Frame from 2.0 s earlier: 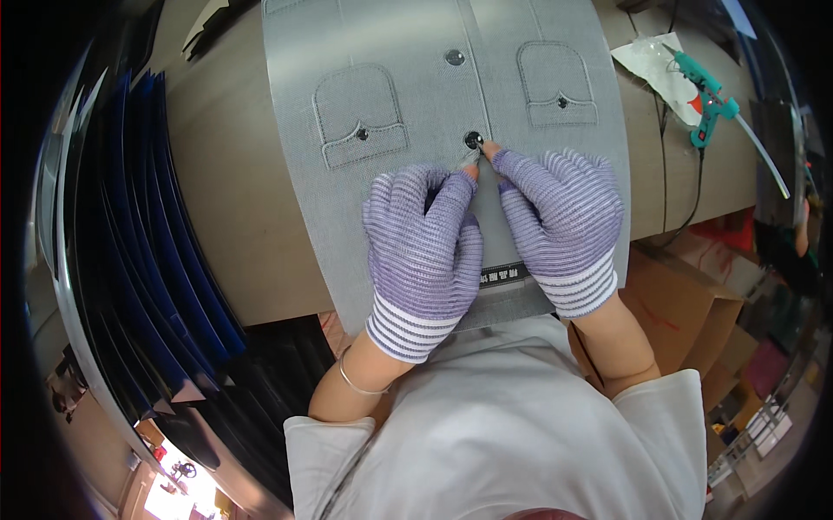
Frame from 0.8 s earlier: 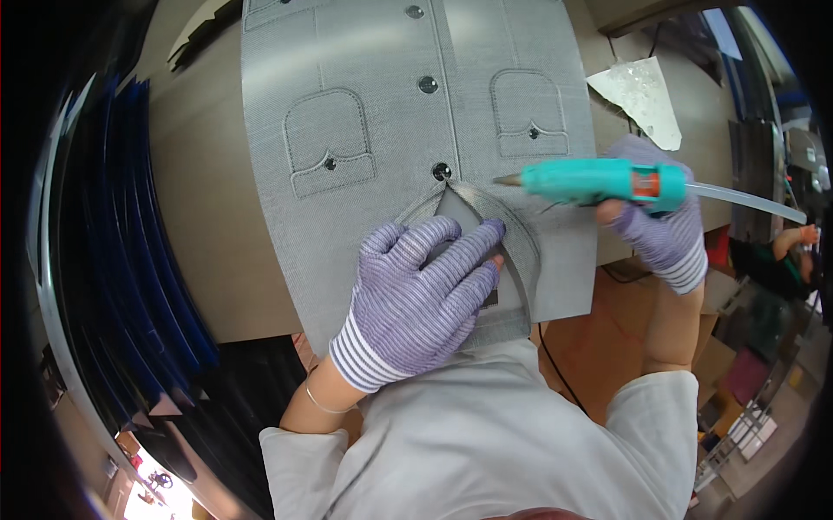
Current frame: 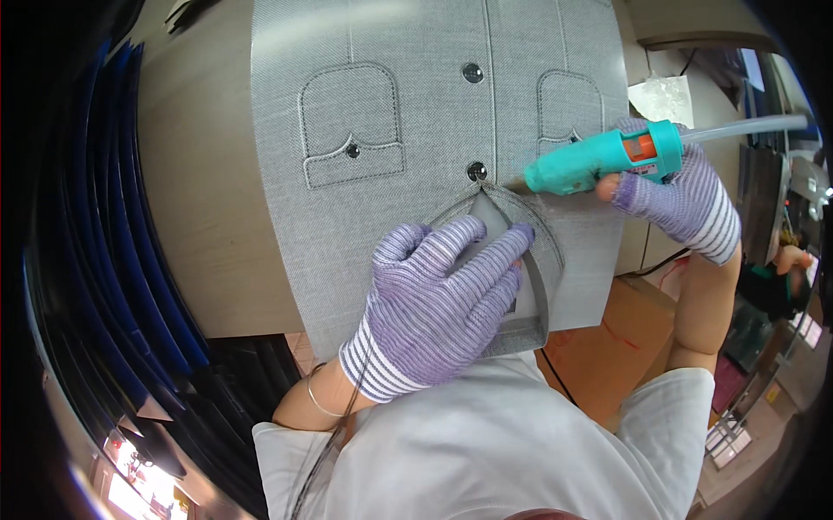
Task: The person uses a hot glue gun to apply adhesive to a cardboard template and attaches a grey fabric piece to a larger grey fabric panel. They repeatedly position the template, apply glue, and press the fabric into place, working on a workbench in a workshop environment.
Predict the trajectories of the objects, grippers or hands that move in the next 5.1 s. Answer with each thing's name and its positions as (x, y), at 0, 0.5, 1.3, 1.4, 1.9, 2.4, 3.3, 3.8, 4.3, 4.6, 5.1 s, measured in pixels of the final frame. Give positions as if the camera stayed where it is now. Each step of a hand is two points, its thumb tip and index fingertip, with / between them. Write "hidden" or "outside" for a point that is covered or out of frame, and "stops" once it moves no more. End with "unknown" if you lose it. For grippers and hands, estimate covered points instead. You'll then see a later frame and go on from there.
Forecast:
teal hot glue gun: (614, 157) (695, 131) (704, 169) (704, 169) (704, 169) (704, 169) (704, 169) (678, 134) (749, 290) (574, 336) (601, 336)
grey shirt panel with finished collar: (453, 120) (453, 120) (453, 120) (453, 120) (503, 113) hidden hidden hidden hidden hidden hidden
grey collar strip with cardboard backing: hidden hidden hidden hidden hidden hidden hidden (585, 122) (539, 220) (532, 217) (528, 220)
left hand: (487, 296)/(502, 273) (472, 289)/(498, 257) (447, 225)/(447, 206) (447, 214)/(444, 194) (440, 272)/(402, 230) outside/(171, 502) outside (288, 257)/(297, 223) (385, 275)/(389, 253) (387, 266)/(385, 242) (393, 270)/(385, 248)
right hand: (594, 198)/(593, 161) (676, 136)/(683, 141) (518, 220)/(519, 196) (520, 212)/(521, 187) (652, 188)/(656, 156) unknown

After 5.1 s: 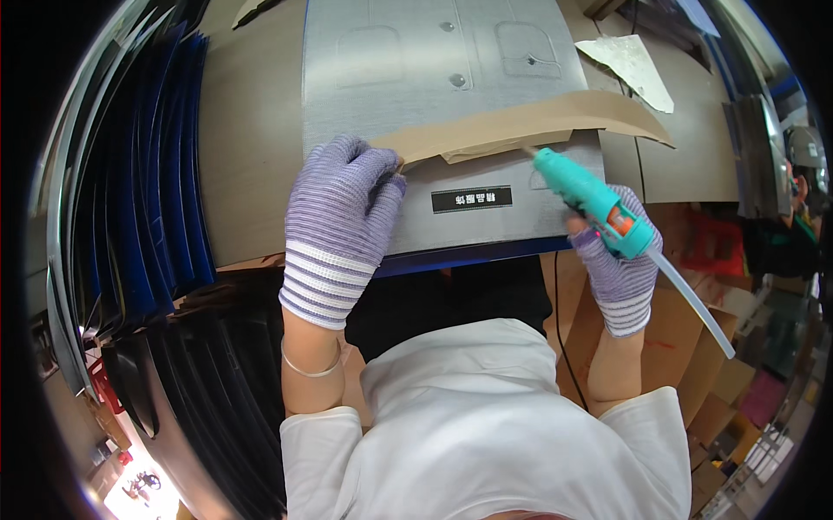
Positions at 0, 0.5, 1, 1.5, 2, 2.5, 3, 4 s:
teal hot glue gun: (596, 204) (622, 201) (619, 201) (612, 201) (627, 204) (665, 80) (672, 84) (672, 84)
grey collar strip with cardboard backing: (505, 127) (503, 127) (506, 127) (501, 129) (503, 130) (511, 176) (503, 167) (474, 241)
left hand: (396, 180)/(390, 162) (392, 180)/(386, 159) (388, 181)/(385, 158) (384, 179)/(380, 156) (383, 183)/(382, 162) (357, 191)/(367, 181) (399, 217)/(418, 159) (398, 266)/(410, 247)
right hand: (553, 224)/(579, 208) (579, 212)/(605, 210) (577, 212)/(605, 209) (569, 206)/(600, 210) (593, 209)/(616, 211) (648, 80)/(659, 92) (589, 186)/(592, 154) (557, 238)/(543, 228)

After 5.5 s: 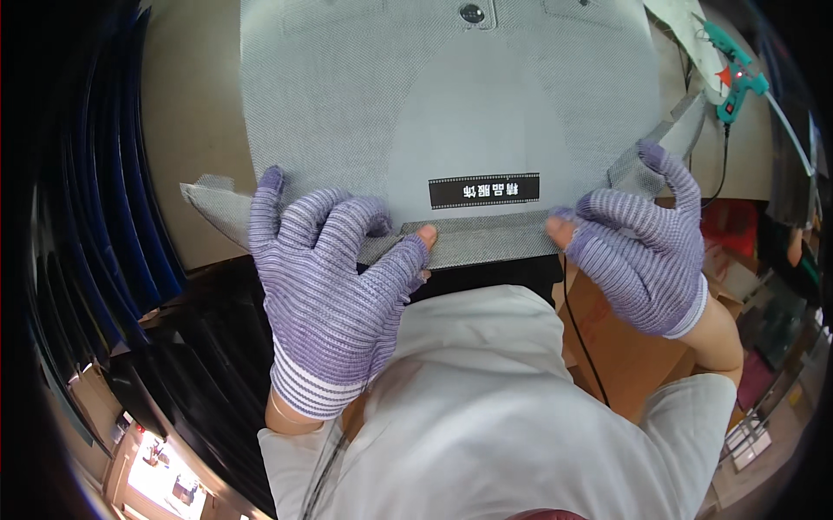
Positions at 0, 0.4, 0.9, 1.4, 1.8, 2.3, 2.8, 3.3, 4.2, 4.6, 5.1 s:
grey collar strip with cardboard backing: (488, 240) (464, 240) (495, 239) (492, 228) (504, 228) (514, 219) (523, 213) (527, 217) (501, 221) (488, 215) (489, 219)
left hand: (412, 267)/(421, 243) (405, 263)/(413, 242) (373, 261)/(390, 228) (327, 188)/(361, 163) (439, 201)/(389, 135) (455, 199)/(391, 107) (469, 189)/(404, 118) (491, 187)/(431, 111) (410, 175)/(361, 91) (402, 156)/(391, 90) (383, 106)/(359, 43)
right hand: (576, 244)/(553, 229) (520, 253)/(484, 231) (620, 235)/(594, 210) (621, 154)/(592, 131) (571, 210)/(602, 89) (566, 186)/(563, 47) (568, 183)/(522, 59) (562, 186)/(539, 53) (587, 158)/(613, 68) (555, 141)/(557, 84) (553, 108)/(543, 55)

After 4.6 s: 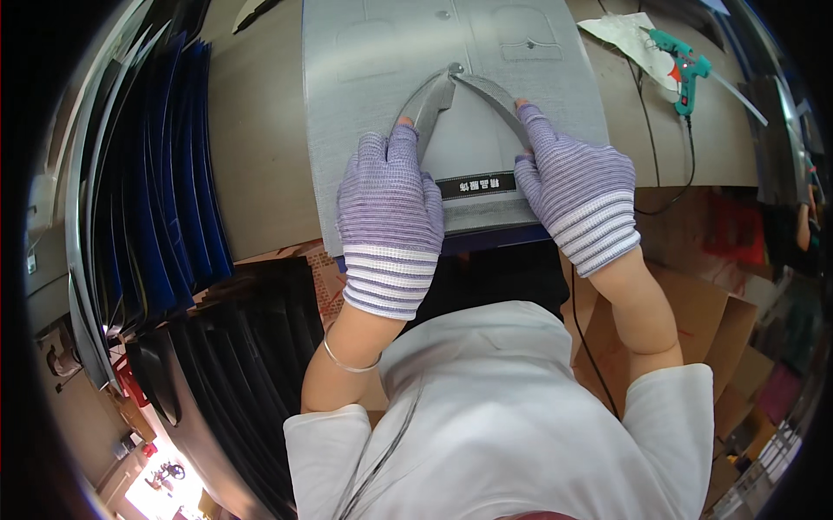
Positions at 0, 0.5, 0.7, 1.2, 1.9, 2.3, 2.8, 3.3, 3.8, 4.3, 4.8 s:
teal hot glue gun: (685, 64) (685, 64) (685, 64) (685, 64) (685, 64) (685, 64) (685, 64) (685, 64) (721, 46) (485, 194) (480, 189)
grey collar strip with cardboard backing: (482, 216) (481, 216) (485, 216) (482, 220) (482, 220) (481, 220) (480, 225) (479, 231) (481, 232) (443, 238) (439, 235)
left hand: (415, 173)/(406, 126) (401, 138)/(383, 94) (407, 139)/(388, 98) (407, 164)/(407, 120) (409, 158)/(406, 122) (417, 136)/(412, 107) (424, 130)/(428, 103) (385, 154)/(379, 118) (351, 144)/(333, 108) stops
right hand: (528, 156)/(525, 114) (519, 130)/(506, 92) (456, 77)/(438, 54) (453, 87)/(438, 74) (532, 140)/(517, 107) (507, 117)/(494, 89) (507, 117)/(498, 91) (616, 129)/(601, 98) (706, 55)/(712, 60) (490, 249)/(517, 195) (487, 238)/(513, 189)

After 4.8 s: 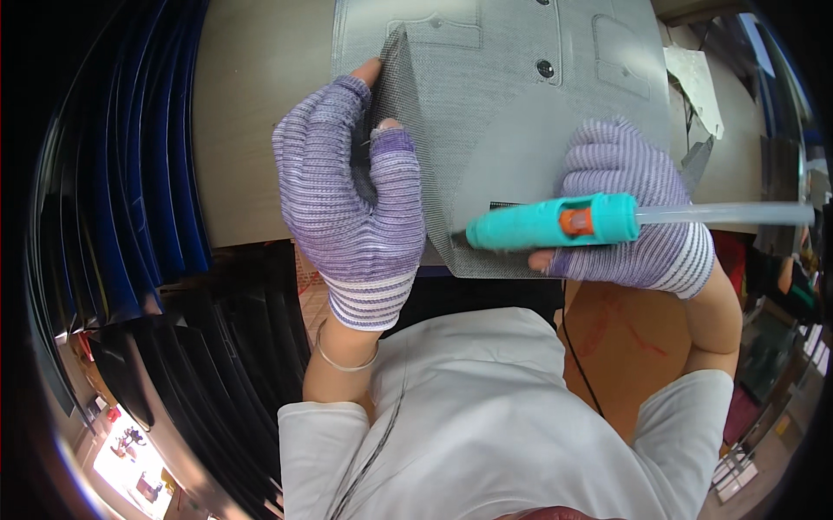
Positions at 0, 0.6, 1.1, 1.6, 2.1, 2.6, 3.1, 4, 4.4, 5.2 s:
teal hot glue gun: (562, 222) (595, 193) (593, 189) (585, 211) (638, 155) (648, 135) (645, 152) (656, 122) (644, 116) (649, 112)
grey collar strip with cardboard backing: (501, 265) (525, 259) (530, 258) (525, 259) (534, 257) stops
left hand: (393, 128)/(374, 71) (384, 125)/(370, 72) (388, 129)/(373, 73) (414, 141)/(411, 77) (447, 166)/(452, 99) (451, 172)/(464, 106) (458, 173)/(477, 111) (468, 173)/(491, 123) (461, 170)/(501, 122) (469, 170)/(499, 124)
right hand: (537, 265)/(574, 215) (559, 211)/(592, 181) (553, 217)/(598, 181) (554, 228)/(599, 188) (588, 182)/(623, 146) (604, 158)/(639, 155) (596, 171)/(633, 145) (613, 146)/(649, 129) (604, 143)/(637, 121) (614, 136)/(641, 112)

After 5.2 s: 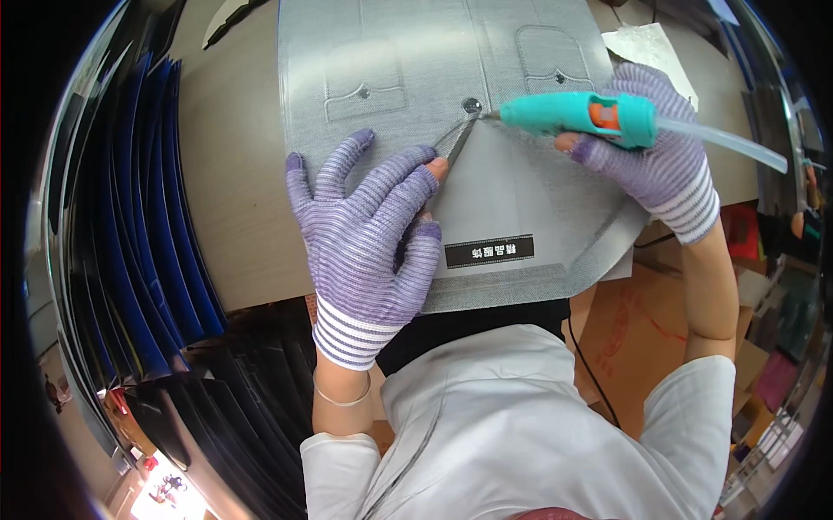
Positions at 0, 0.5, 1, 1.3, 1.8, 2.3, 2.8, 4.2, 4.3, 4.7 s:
teal hot glue gun: (583, 117) (580, 120) (638, 221) (625, 181) (644, 222) (651, 201) (672, 180) (693, 102) stops
left hand: (420, 220)/(438, 171) (409, 220)/(432, 165) (412, 217)/(432, 168) (403, 213)/(421, 165) (406, 213)/(423, 164) (405, 208)/(423, 161) (409, 214)/(426, 166) (411, 217)/(431, 168) (412, 217)/(432, 168) (411, 208)/(432, 163)
right hand: (559, 149)/(585, 115) (562, 155)/(599, 125) (611, 250)/(653, 219) (604, 225)/(634, 174) (622, 274)/(634, 200) (637, 246)/(646, 184) (668, 213)/(654, 165) (571, 214)/(563, 167) (567, 216)/(555, 166) (552, 190)/(546, 159)

